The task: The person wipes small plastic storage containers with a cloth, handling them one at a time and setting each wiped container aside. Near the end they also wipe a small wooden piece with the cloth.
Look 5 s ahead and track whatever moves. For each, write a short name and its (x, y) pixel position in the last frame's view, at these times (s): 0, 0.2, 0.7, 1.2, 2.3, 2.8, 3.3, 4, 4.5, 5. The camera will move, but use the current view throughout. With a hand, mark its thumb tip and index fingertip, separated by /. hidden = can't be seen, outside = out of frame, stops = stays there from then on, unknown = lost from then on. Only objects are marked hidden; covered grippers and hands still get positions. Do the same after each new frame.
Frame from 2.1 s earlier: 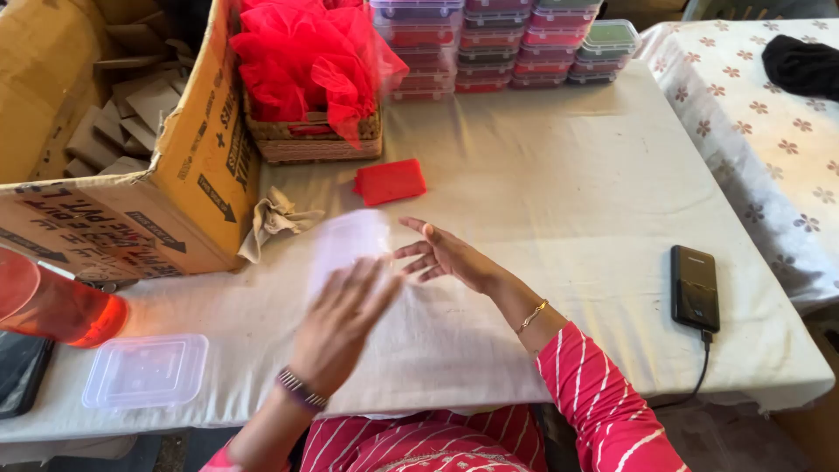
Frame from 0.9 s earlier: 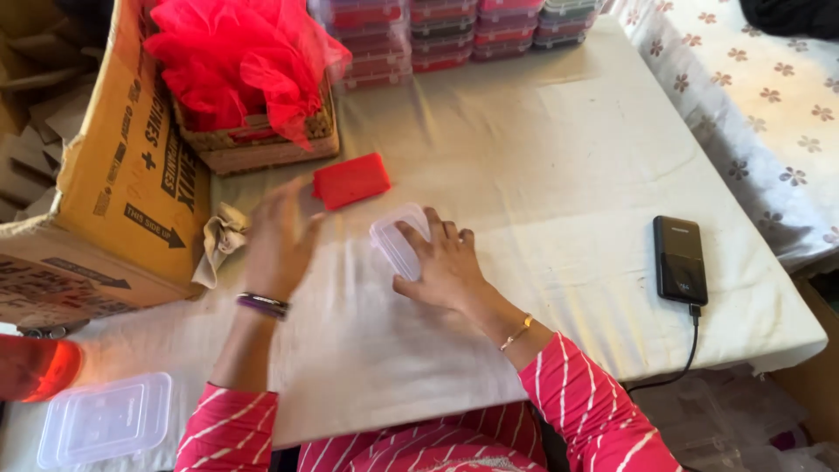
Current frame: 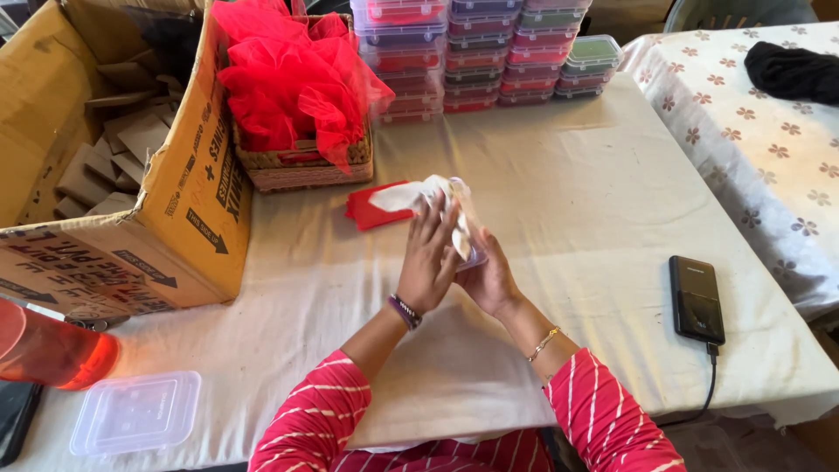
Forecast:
small clear plastic container: (464, 223) (479, 208) (423, 228) (428, 231) (435, 235) (443, 247) (443, 252) (453, 232) (456, 227) (434, 220)
white wiping cloth: (427, 203) (467, 250) (415, 259) (402, 250) (395, 242) (448, 238) (483, 238) (421, 254) (432, 255) (423, 229)
left hand: (457, 257)/(459, 212) (476, 285)/(488, 251) (434, 236)/(398, 201) (422, 228)/(411, 206) (389, 218)/(397, 202) (438, 244)/(425, 196) (434, 261)/(433, 217) (437, 251)/(420, 216) (456, 256)/(433, 219) (440, 242)/(413, 210)
right hand: (488, 226)/(451, 211) (519, 219)/(471, 217) (452, 260)/(435, 232) (446, 264)/(441, 224) (452, 261)/(451, 209) (430, 289)/(437, 230) (491, 244)/(483, 217) (426, 277)/(417, 235) (451, 263)/(431, 245) (437, 258)/(438, 223)

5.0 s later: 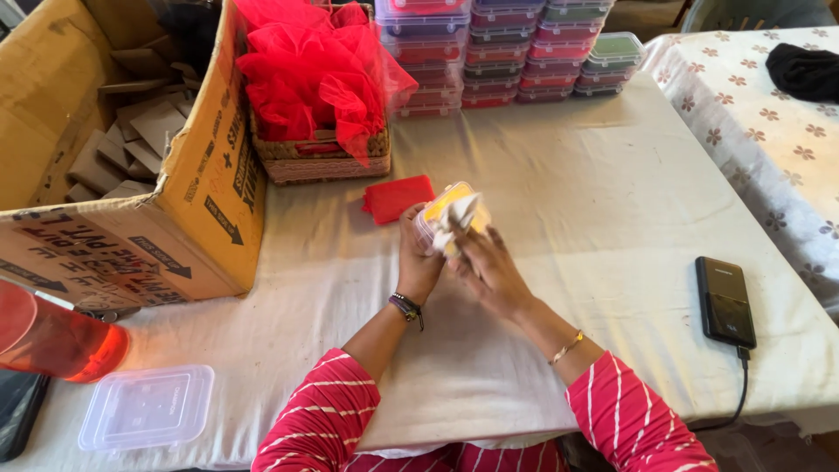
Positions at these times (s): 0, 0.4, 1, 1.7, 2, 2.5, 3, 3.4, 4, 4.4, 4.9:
small clear plastic container: (452, 218) (457, 224) (466, 220) (466, 224) (455, 216) (448, 212) (463, 216) (471, 217) stops
white wiping cloth: (455, 223) (470, 234) (457, 244) (486, 237) (476, 225) (471, 209) (445, 223) (447, 224) (453, 224) (444, 223) (444, 224)
left hand: (458, 239)/(430, 207) (470, 248)/(444, 212) (467, 250)/(441, 210) (460, 256)/(473, 219) (445, 241)/(450, 203) (445, 224)/(435, 190) (454, 235)/(435, 192) (458, 234)/(439, 200) stops
right hand: (456, 256)/(457, 220) (477, 237)/(479, 220) (464, 253)/(461, 231) (475, 241)/(489, 212) (447, 347)/(355, 290) (471, 310)/(459, 274) (466, 241)/(451, 222) (460, 241)/(453, 226) (463, 240)/(458, 225) (458, 240)/(449, 222) (454, 248)/(444, 227)

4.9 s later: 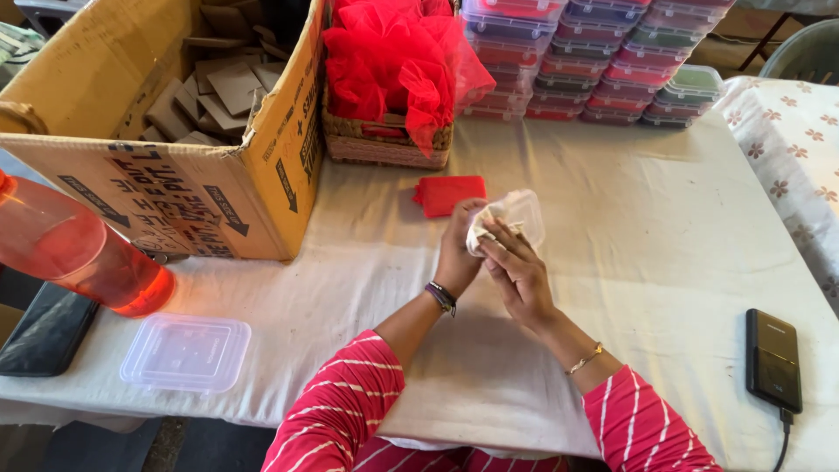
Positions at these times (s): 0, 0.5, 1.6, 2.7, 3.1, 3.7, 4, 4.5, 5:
white wiping cloth: (488, 229) (502, 222) (506, 219) (501, 224) (508, 219) (498, 223) (490, 224) (500, 220) (540, 210)
left hand: (497, 237)/(486, 207) (502, 246)/(494, 211) (510, 250)/(495, 213) (511, 239)/(493, 199) (515, 252)/(501, 206) (509, 253)/(490, 210) (505, 246)/(486, 202) (508, 250)/(491, 205) (491, 243)/(484, 192)
right hand: (494, 255)/(488, 232) (512, 246)/(504, 225) (509, 250)/(506, 222) (515, 265)/(508, 217) (518, 263)/(514, 216) (500, 265)/(495, 225) (490, 264)/(494, 224) (489, 267)/(497, 220) (515, 236)/(537, 193)

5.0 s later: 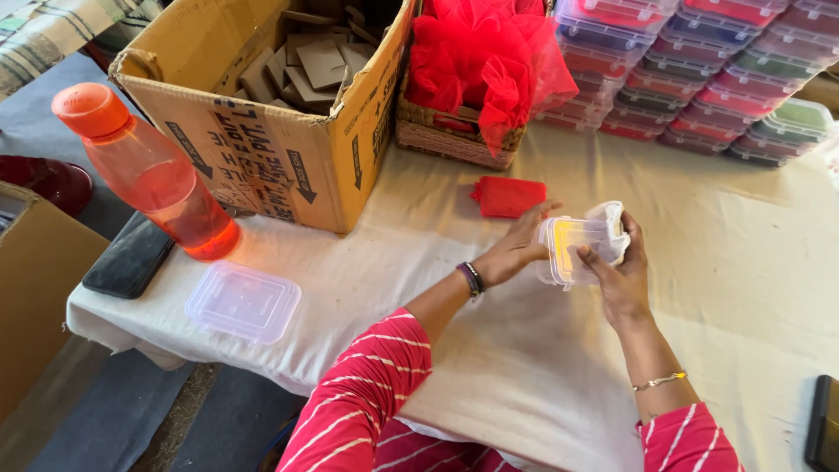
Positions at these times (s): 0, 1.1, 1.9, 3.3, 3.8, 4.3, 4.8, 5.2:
small clear plastic container: (575, 249) (551, 249) (561, 240) (563, 255) (563, 263) (568, 271) (578, 281) (578, 286)
white wiping cloth: (612, 227) (594, 232) (607, 233) (604, 238) (601, 236) (610, 243) (616, 264) (602, 273)
left hand: (553, 250)/(555, 198) outside (581, 278)/(556, 206) (554, 233)/(561, 223) (551, 233)/(565, 229) (579, 281)/(565, 222) (572, 307)/(584, 232) (575, 313)/(591, 232)
right hand: (580, 248)/(611, 209) (582, 236)/(589, 219) (593, 247)/(601, 228) (580, 257)/(584, 238) (577, 259)/(588, 232) (600, 254)/(603, 239) (605, 291)/(608, 252) (590, 301)/(591, 275)

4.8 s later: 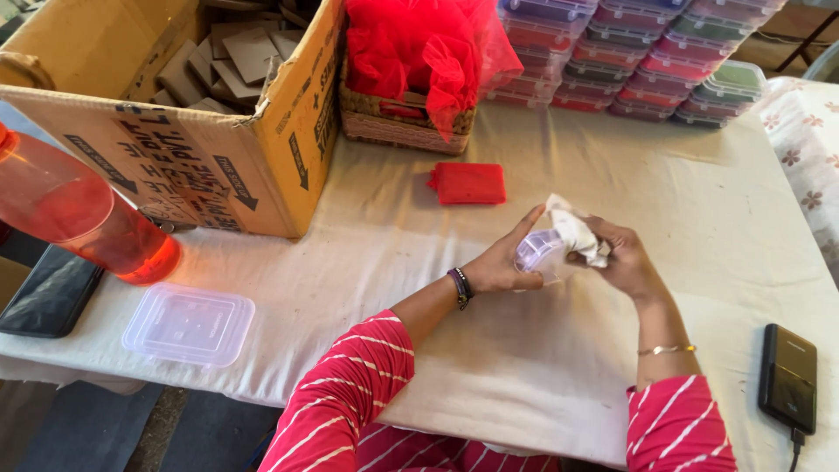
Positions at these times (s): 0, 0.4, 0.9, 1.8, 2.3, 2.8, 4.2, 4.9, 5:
small clear plastic container: (541, 253) (541, 258) (540, 259) (542, 257) (544, 259) (546, 257) (522, 224) (520, 239) (526, 240)
white wiping cloth: (575, 232) (563, 243) (553, 239) (568, 237) (575, 237) (584, 231) (512, 213) (547, 233) (562, 224)
left hand: (538, 280)/(542, 205) (541, 285)/(549, 204) (538, 286)/(551, 216) (537, 284)/(543, 203) (537, 287)/(545, 210) (538, 286)/(544, 209) (501, 211)/(505, 194) (507, 214)/(516, 207) (514, 217)/(522, 208)
right hand: (568, 260)/(567, 222) (554, 271)/(553, 246) (556, 267)/(553, 250) (567, 260)/(568, 238) (572, 260)/(576, 239) (577, 257)/(580, 233) (516, 249)/(521, 213) (544, 242)/(541, 215) (557, 233)/(557, 209)

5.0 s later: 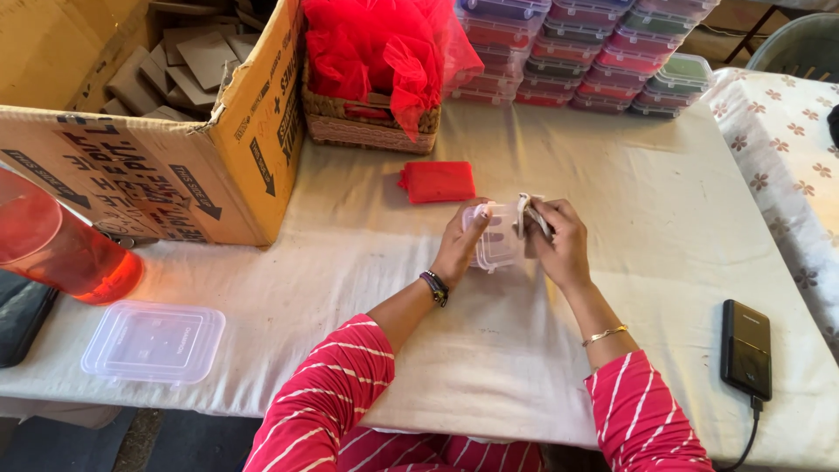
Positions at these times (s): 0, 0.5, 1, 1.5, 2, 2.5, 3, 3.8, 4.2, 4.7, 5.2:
small clear plastic container: (497, 235) (495, 233) (504, 231) (495, 231) (507, 222) (505, 232) (488, 222) (493, 232) (490, 231) (485, 219) (500, 234)
white wiping cloth: (531, 216) (509, 242) (482, 249) (530, 228) (484, 243) (501, 222) (520, 224) (514, 221) (516, 223) (502, 257) (524, 226)
left hand: (484, 212)/(492, 204) (459, 199)/(485, 203) (467, 201)/(493, 207) (463, 197)/(486, 200) (476, 200)/(493, 201) (481, 205)/(495, 205) (466, 195)/(476, 193) (486, 206)/(493, 206) (484, 203)/(490, 202) (468, 195)/(472, 193) (485, 205)/(497, 208)
right hand: (527, 225)/(525, 202) (513, 257)/(501, 235) (485, 263)/(479, 231) (525, 234)/(523, 212) (488, 252)/(485, 224) (490, 246)/(489, 221) (514, 232)/(515, 205) (510, 239)/(504, 214) (511, 232)/(509, 207) (497, 242)/(502, 239) (523, 224)/(521, 211)

